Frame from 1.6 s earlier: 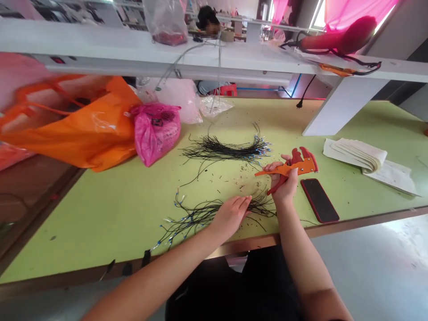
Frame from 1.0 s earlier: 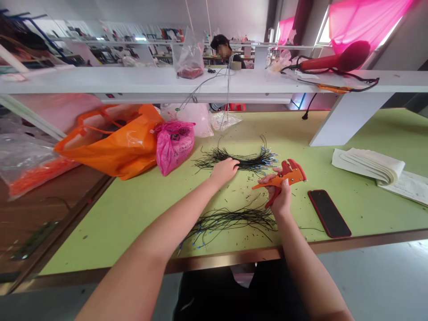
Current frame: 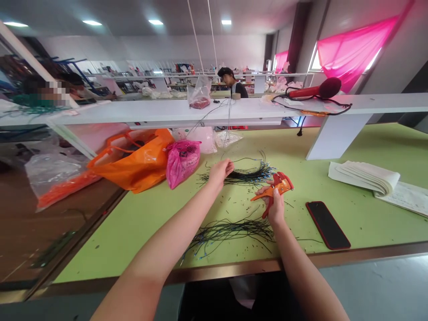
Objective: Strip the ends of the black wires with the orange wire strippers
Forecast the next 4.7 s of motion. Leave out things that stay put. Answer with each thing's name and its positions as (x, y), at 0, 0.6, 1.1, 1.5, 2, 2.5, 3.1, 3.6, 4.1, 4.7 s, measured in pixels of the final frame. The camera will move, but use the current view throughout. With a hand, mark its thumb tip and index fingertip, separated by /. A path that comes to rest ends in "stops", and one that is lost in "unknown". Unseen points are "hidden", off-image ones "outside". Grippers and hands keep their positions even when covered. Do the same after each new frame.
orange wire strippers: (276, 187) (266, 189) (268, 186) (263, 192) (255, 196) (249, 198) (247, 205) (248, 206) (245, 207) (244, 208)
thin black wire: (229, 162) (217, 199) (217, 194) (243, 197) (230, 193) (232, 192) (232, 195) (233, 196) (231, 195) (231, 199)
left hand: (230, 158)/(232, 162) (217, 201)/(225, 199) (212, 200)/(220, 198) (239, 198)/(246, 198) (230, 192)/(235, 194) (231, 193)/(236, 192) (229, 194)/(235, 195) (230, 194)/(235, 196) (227, 196)/(237, 190) (234, 202)/(238, 192)
right hand: (275, 188)/(269, 183) (261, 192)/(257, 186) (259, 194)/(261, 187) (255, 195)/(256, 189) (254, 193)/(247, 195) (249, 199)/(242, 201) (247, 202)/(238, 208) (247, 203)/(239, 208) (248, 203)/(238, 210) (246, 205)/(238, 214)

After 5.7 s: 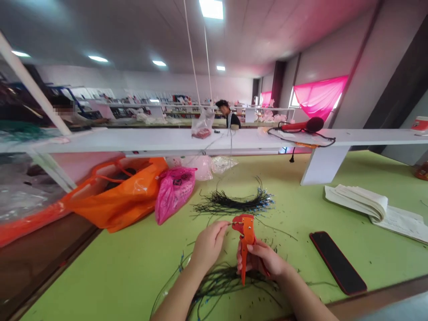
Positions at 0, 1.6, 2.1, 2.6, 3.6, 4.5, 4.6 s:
orange wire strippers: (247, 235) (255, 221) (260, 220) (265, 218) (257, 220) (263, 217) (266, 218)
thin black wire: (225, 225) hidden hidden (228, 228) (233, 238) (228, 229) (227, 228)
left hand: (223, 225)/(230, 223) (229, 238)/(240, 222) (234, 271)/(235, 243) (233, 240)/(235, 237) (238, 241)/(240, 243) (228, 235)/(228, 231) (235, 241)/(235, 236)
right hand: (247, 245)/(240, 249) (254, 233)/(246, 234) unknown

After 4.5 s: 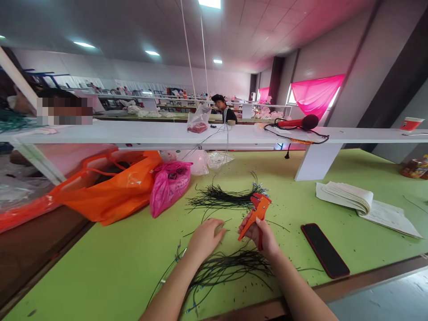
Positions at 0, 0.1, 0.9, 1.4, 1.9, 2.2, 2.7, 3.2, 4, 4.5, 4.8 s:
orange wire strippers: (257, 212) (260, 213) (268, 207) (247, 222) (249, 221) (251, 218) (246, 223) (246, 224) (239, 228) stops
thin black wire: (223, 224) (222, 223) (217, 225) (218, 213) (218, 216) (219, 217) (219, 217) (219, 217) (221, 223) stops
left hand: (223, 230)/(223, 226) (230, 235)/(229, 231) (214, 226)/(217, 227) (211, 220)/(219, 213) (203, 224)/(217, 214) (203, 224)/(217, 216) (203, 225)/(218, 216) (204, 225)/(218, 216) (215, 224)/(223, 224) stops
right hand: (255, 219)/(248, 219) (257, 218)/(249, 218) (265, 212)/(259, 212) (251, 227)/(241, 235) (254, 227)/(242, 237) (256, 225)/(244, 234) (251, 231)/(240, 239) (247, 231)/(242, 240) (242, 238)/(237, 247) (241, 236)/(239, 247) (239, 236)/(241, 248)

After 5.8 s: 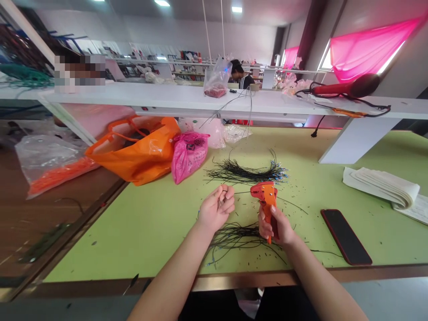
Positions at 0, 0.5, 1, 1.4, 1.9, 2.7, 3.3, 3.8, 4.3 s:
orange wire strippers: (267, 201) (272, 198) (270, 199) (275, 198) (264, 196) (266, 195) (279, 192) (282, 191) (268, 194)
thin black wire: (231, 193) (225, 188) (219, 189) (215, 192) (242, 211) (250, 217) (250, 219) (258, 204) (251, 197)
left hand: (224, 188)/(221, 202) (217, 182)/(215, 195) (197, 177)/(196, 188) (203, 178)/(200, 193) (233, 220)/(236, 233) (251, 218)/(251, 227) (251, 219)/(249, 229) (261, 205)/(257, 213) (247, 198)/(248, 199)
right hand: (270, 207)/(264, 220) (282, 204)/(267, 216) (298, 206)/(274, 212) (278, 209)/(264, 207) (267, 206)/(256, 205) (267, 206)/(257, 204) (270, 200)/(268, 197) (267, 201)/(267, 198) (265, 203)/(259, 201)

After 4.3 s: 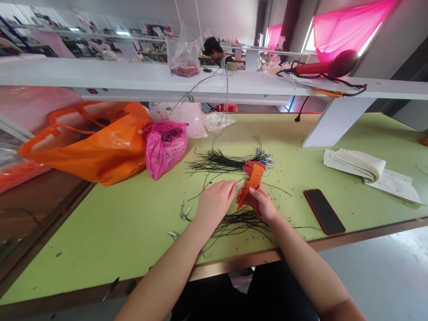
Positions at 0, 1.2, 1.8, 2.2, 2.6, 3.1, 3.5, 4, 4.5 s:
orange wire strippers: (252, 180) (251, 180) (251, 182) (250, 184) (253, 184) (253, 184) (254, 184) (257, 182) (298, 175)
thin black wire: (236, 185) (240, 190) (242, 189) (241, 188) (242, 190) (243, 191) (243, 191) (243, 193) (253, 203)
left hand: (231, 186)/(233, 187) (236, 193)/(237, 196) (240, 195)/(242, 199) (239, 193)/(239, 198) (241, 195)/(242, 198) (241, 195)/(242, 199) (241, 196)/(243, 199) (242, 198)/(241, 202) (253, 205)/(254, 205)
right hand: (250, 189)/(244, 188) (253, 187)/(243, 192) (252, 191)/(243, 194) (252, 191)/(242, 196) (253, 190)/(245, 199) (254, 190)/(246, 207) (255, 189)/(249, 207) (259, 187)/(253, 205) (299, 176)/(284, 178)

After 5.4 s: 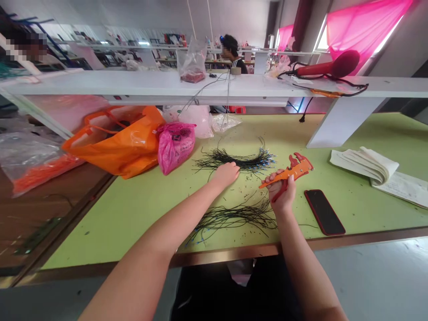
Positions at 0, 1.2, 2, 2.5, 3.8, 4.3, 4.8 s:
orange wire strippers: (291, 172) (274, 170) (277, 170) (277, 170) (295, 170) (273, 171) (269, 172)
thin black wire: hidden (236, 143) (226, 145) (247, 180) hidden hidden hidden
thin black wire: hidden hidden hidden hidden (252, 151) (207, 157) (226, 187)
left hand: (237, 172)/(237, 173) (238, 148)/(238, 142) (234, 153)/(232, 156) unknown
right hand: (292, 173)/(279, 175) (273, 174)/(266, 174) (274, 170)/(268, 170) (274, 174)/(268, 173) (292, 171)/(285, 170) (271, 174)/(266, 173) (258, 181)/(260, 176)

